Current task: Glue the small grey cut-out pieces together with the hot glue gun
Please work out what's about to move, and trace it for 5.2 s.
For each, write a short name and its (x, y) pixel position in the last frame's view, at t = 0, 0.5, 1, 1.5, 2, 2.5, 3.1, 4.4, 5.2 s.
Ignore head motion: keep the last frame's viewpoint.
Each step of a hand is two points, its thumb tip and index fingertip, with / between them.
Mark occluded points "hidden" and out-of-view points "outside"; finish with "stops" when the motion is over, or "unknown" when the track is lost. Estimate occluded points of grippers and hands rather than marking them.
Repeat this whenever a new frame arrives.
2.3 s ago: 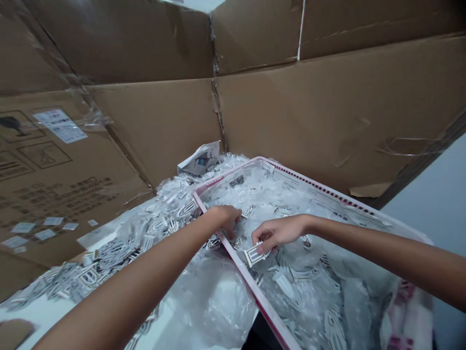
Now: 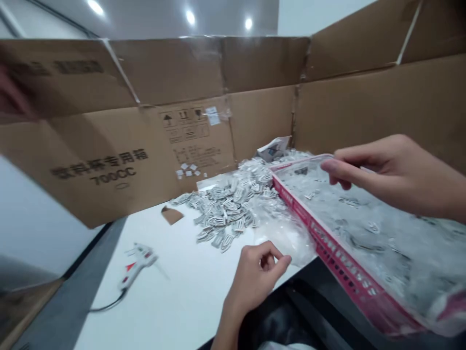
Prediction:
clear plastic bag: (282, 231) (282, 231) (282, 231) (282, 231) (274, 228) (268, 225) (263, 236) (262, 234) (261, 232)
left hand: (289, 256)/(281, 267) (200, 297)/(198, 306) (191, 262)/(192, 263) (223, 249)/(228, 243) (222, 247)/(224, 245) (246, 233)/(237, 224) (242, 242)/(237, 239) (259, 256)/(254, 249) (261, 254)/(257, 249)
right hand: (325, 172)/(345, 190) (194, 228)/(206, 239) (230, 266)/(234, 261) (249, 249)/(246, 244) (269, 245)/(268, 243) (260, 252)/(243, 248) (270, 238)/(270, 235) (270, 226)/(275, 226) (266, 235)/(272, 234)

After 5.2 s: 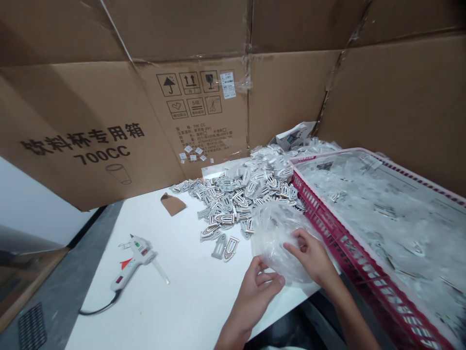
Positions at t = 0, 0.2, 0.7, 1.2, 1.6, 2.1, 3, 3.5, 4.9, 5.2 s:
clear plastic bag: (281, 241) (281, 241) (281, 242) (282, 241) (283, 240) (282, 240) (282, 240) (300, 239) stops
grey arch-shaped cut-out piece: (231, 248) (231, 248) (231, 248) (231, 248) (231, 248) (231, 248) (231, 248) (231, 248) (199, 245) (195, 242)
grey arch-shaped cut-out piece: (219, 247) (219, 247) (219, 247) (219, 247) (219, 247) (219, 247) (219, 247) (219, 247) (218, 262) (217, 257)
bunch of small white translucent bits: hidden hidden hidden hidden hidden (301, 234) (297, 225) (254, 242) (220, 252) (222, 245)
left hand: (288, 277)/(276, 262) (288, 277)/(276, 262) (288, 278)/(277, 263) (288, 276)/(277, 263) (289, 275)/(279, 262) (293, 275)/(282, 262) (292, 279)/(280, 263) (269, 281)/(268, 283) (200, 253)/(200, 246) (193, 242)/(194, 241)
right hand: (285, 244)/(290, 242) (289, 239)/(294, 236) (287, 239)/(289, 238) (297, 234)/(299, 230) (309, 230)/(312, 228) (305, 224)/(303, 223) (302, 215)/(300, 216) (245, 230)/(248, 229) (212, 255)/(215, 260) (213, 249)/(216, 255)

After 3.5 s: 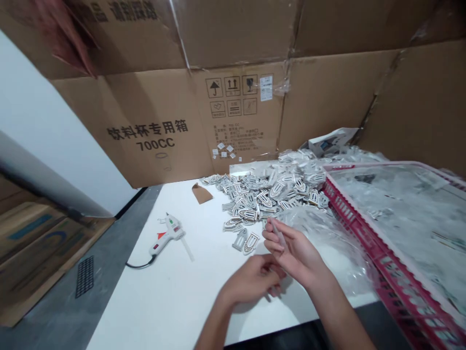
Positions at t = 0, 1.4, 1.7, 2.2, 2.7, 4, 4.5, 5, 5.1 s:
grey arch-shaped cut-out piece: (251, 243) (221, 230) (219, 227) (221, 234) hidden hidden (222, 232) stops
grey arch-shaped cut-out piece: (240, 239) (239, 248) (238, 244) (229, 254) stops
bunch of small white translucent bits: (279, 234) (241, 240) (244, 234) (243, 232) (242, 237) (242, 236) (247, 232) stops
left hand: (290, 276)/(287, 279) (223, 237)/(223, 231) (218, 226)/(218, 225) (228, 244)/(228, 236) (239, 238)/(233, 242) (233, 234)/(229, 236) (230, 249)/(231, 249) stops
right hand: (271, 221)/(274, 221) (234, 240)/(236, 246) (235, 235)/(237, 242) (236, 231)/(236, 232) (231, 243)/(235, 236) (234, 239)/(236, 239) (236, 233)/(240, 234) stops

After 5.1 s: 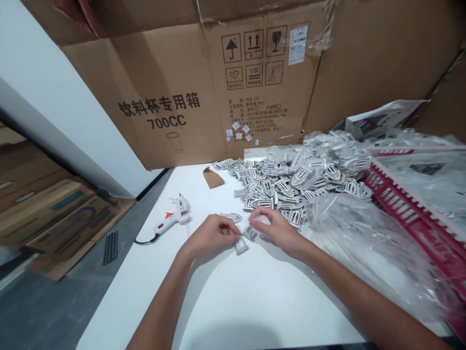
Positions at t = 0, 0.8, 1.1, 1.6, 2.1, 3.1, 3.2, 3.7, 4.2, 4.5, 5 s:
grey arch-shaped cut-out piece: (232, 218) (227, 216) (238, 229) (220, 197) stops
grey arch-shaped cut-out piece: (241, 245) (239, 243) (239, 243) (230, 215) (235, 243) (235, 244) (235, 243) (235, 243) (235, 241) (233, 241) (228, 222)
bunch of small white translucent bits: (261, 221) (261, 254) (261, 252) (260, 241) (260, 226) (260, 226) (260, 226) (259, 226) (260, 225) (260, 225) (268, 213)
left hand: (239, 238)/(240, 239) (228, 219)/(227, 214) (241, 236)/(235, 237) (232, 221)/(226, 225) (241, 224)/(236, 228) (235, 236)/(235, 238) (233, 237)/(235, 237) (229, 250)/(234, 250) (233, 245)/(239, 230) (232, 242)/(238, 229) (241, 224)/(242, 220)
right hand: (249, 222)/(252, 222) (256, 270)/(252, 271) (255, 267)/(252, 269) (251, 252)/(250, 253) (246, 232)/(248, 232) (246, 230)/(249, 231) (246, 230)/(249, 231) (245, 230)/(249, 230) (247, 230)/(250, 230) (247, 229)/(250, 229) (254, 212)/(256, 213)

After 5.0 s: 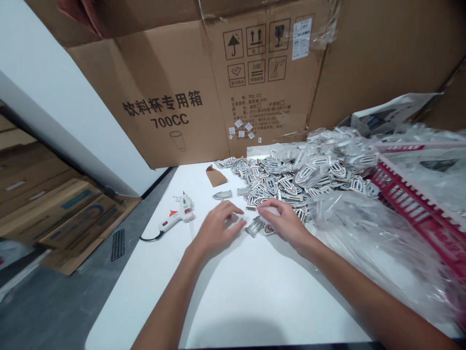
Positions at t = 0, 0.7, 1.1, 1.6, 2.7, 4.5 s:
grey arch-shaped cut-out piece: (232, 220) (226, 204) stops
grey arch-shaped cut-out piece: (254, 227) (242, 237) (240, 235) (241, 235) (243, 235) (215, 205)
bunch of small white translucent bits: (271, 211) (263, 222) (263, 222) (264, 221) (263, 221) (274, 208)
left hand: (245, 222)/(245, 217) (252, 219)/(249, 219) (238, 224)/(240, 226) (237, 235)/(241, 237) (238, 234)/(244, 237) (251, 224)/(259, 210)
right hand: (257, 210)/(259, 210) (250, 226)/(252, 226) (250, 226)/(252, 226) (250, 224)/(253, 225) (251, 225)/(253, 225) (263, 204)/(264, 205)

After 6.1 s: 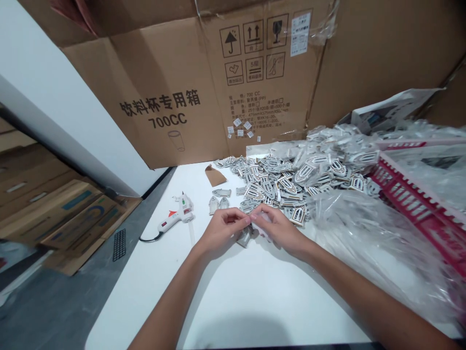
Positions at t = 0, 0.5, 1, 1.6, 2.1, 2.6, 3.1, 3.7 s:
left hand: (253, 219)/(249, 225) (251, 220)/(247, 220) (245, 228)/(248, 225) (251, 229)/(252, 230) (251, 229)/(251, 231) (251, 236)/(250, 237) (246, 237)/(248, 236) (242, 238)/(249, 235)

